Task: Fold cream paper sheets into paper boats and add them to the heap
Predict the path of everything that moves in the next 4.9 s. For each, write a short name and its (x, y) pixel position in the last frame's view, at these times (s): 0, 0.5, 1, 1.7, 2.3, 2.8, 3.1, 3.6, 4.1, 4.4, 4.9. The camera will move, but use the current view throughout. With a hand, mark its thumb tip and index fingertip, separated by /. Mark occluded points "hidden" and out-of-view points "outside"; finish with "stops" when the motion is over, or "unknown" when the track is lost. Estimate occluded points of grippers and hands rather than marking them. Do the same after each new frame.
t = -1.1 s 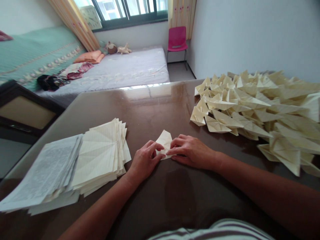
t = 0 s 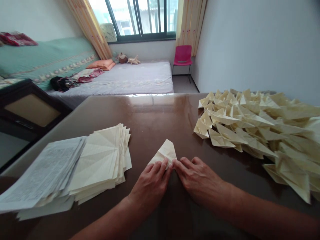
folded cream paper sheet: (166, 154) (163, 152) (170, 159) (174, 160) (171, 167) (167, 166) (167, 164) (166, 162) (166, 164) (166, 164) (168, 162)
left hand: (165, 178)/(173, 166) (162, 169)/(167, 163) (167, 173)/(168, 162) (169, 168)/(171, 164) (167, 175)/(163, 170) (160, 171)/(165, 164) (169, 181)/(167, 166) (162, 174)/(165, 168) (158, 161)/(158, 162) (159, 161)/(161, 156) (164, 173)/(171, 164)
right hand: (182, 178)/(175, 171) (173, 157)/(168, 137) (174, 156)/(173, 152) (167, 146)/(158, 145) (179, 161)/(172, 156) (175, 179)/(169, 161) (174, 175)/(170, 163) (174, 171)/(170, 169) (172, 158)/(172, 160) (171, 155)/(172, 154) (171, 154)/(172, 154)

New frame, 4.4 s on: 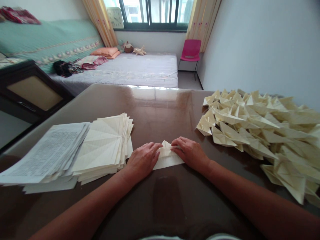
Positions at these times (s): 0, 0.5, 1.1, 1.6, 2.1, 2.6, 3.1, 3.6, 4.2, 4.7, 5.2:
folded cream paper sheet: (166, 156) (169, 154) (170, 154) (168, 155) (169, 157) (165, 165) (172, 169) (172, 140) (169, 147) stops
left hand: (160, 152)/(162, 148) (164, 164)/(171, 156) (163, 164)/(168, 157) (160, 160)/(161, 159) (159, 158)/(164, 154) (162, 152)/(166, 149) (166, 154)/(164, 156) (161, 144)/(157, 137) (161, 157)/(162, 156) (160, 147)/(158, 149) (165, 159)/(172, 151)
right hand: (172, 148)/(173, 147) (172, 147)/(173, 147) (184, 162)/(178, 155) (174, 154)/(175, 147) (175, 155)/(175, 149) (173, 154)/(173, 146) (173, 150)/(174, 138) (179, 147)/(179, 148) (182, 155)/(179, 155) (180, 145)/(182, 146) (178, 145)/(181, 146)

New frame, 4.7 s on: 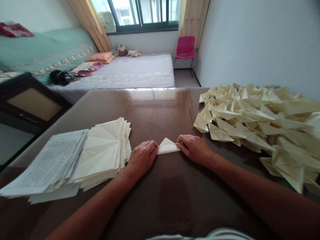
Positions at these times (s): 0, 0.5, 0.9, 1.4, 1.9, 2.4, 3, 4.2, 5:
left hand: (157, 148)/(156, 150) (164, 159)/(170, 151) (164, 162)/(170, 152) (163, 160)/(169, 151) (163, 160)/(168, 152) (164, 159)/(172, 151) (164, 158)/(171, 149) (166, 160)/(171, 154) (162, 152)/(164, 144)
right hand: (177, 144)/(180, 145) (176, 144)/(179, 145) (183, 157)/(177, 151) (177, 150)/(177, 142) (175, 150)/(178, 145) (184, 140)/(184, 142) (180, 149)/(181, 149) (178, 151)/(178, 152) (174, 152)/(176, 147)

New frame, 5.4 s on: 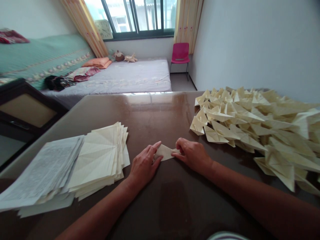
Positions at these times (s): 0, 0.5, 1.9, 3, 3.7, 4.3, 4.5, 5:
folded cream paper sheet: (165, 153) (165, 155) (168, 153) (163, 153) (161, 156) (169, 159) stops
left hand: (160, 157)/(161, 142) (160, 157)/(162, 144) (156, 157)/(156, 151) (155, 160)/(157, 156) (154, 157)/(156, 152) (157, 161)/(158, 162) (157, 159)/(159, 157) (159, 158)/(161, 157)
right hand: (174, 154)/(177, 149) (172, 156)/(171, 157) (176, 151)/(179, 149) (165, 160)/(166, 161) (166, 157)/(162, 157) (166, 158)/(168, 150) (166, 160)/(171, 154) (165, 157)/(172, 154)

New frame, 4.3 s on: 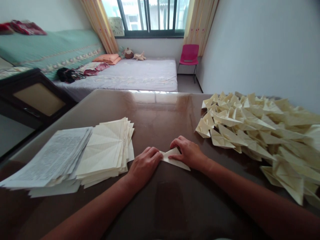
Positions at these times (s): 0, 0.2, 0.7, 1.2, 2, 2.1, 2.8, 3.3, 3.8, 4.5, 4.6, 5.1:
folded cream paper sheet: (174, 158) (174, 161) (175, 160) (173, 152) (169, 150) (169, 149) (166, 156) (168, 157) (170, 159) (169, 156) stops
left hand: (162, 159)/(162, 159) (162, 156)/(164, 155) (164, 155)/(166, 155) (161, 151)/(160, 157) (160, 148)/(152, 157) (159, 146)/(152, 157) (164, 155)/(163, 148) (164, 157)/(168, 145) (166, 159)/(168, 141) (162, 158)/(162, 159) (162, 159)/(163, 158) (166, 166)/(170, 161)
right hand: (170, 157)/(172, 149) (170, 158)/(175, 153) (170, 155)/(177, 153) (173, 154)/(175, 146) (176, 151)/(179, 158) (175, 150)/(178, 157) (172, 159)/(166, 152) (172, 159)/(167, 157) (172, 156)/(167, 145) (179, 157)/(173, 156) (180, 158)/(172, 156) (177, 154)/(168, 148)

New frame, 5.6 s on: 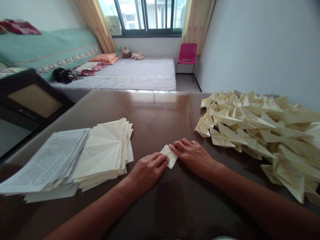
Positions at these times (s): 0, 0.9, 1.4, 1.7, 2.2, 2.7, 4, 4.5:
left hand: (166, 166)/(171, 162) (162, 158)/(165, 156) (162, 153)/(165, 148) (161, 157)/(167, 150) (156, 162)/(164, 152) (157, 163)/(163, 159) (164, 159)/(167, 154) (167, 160)/(172, 158)
right hand: (179, 155)/(170, 147) (174, 153)/(172, 155) (172, 150)/(173, 149) (171, 149)/(172, 150) (181, 160)/(172, 151) (176, 157)/(175, 153) (176, 158)/(173, 158) (178, 157)/(178, 157)

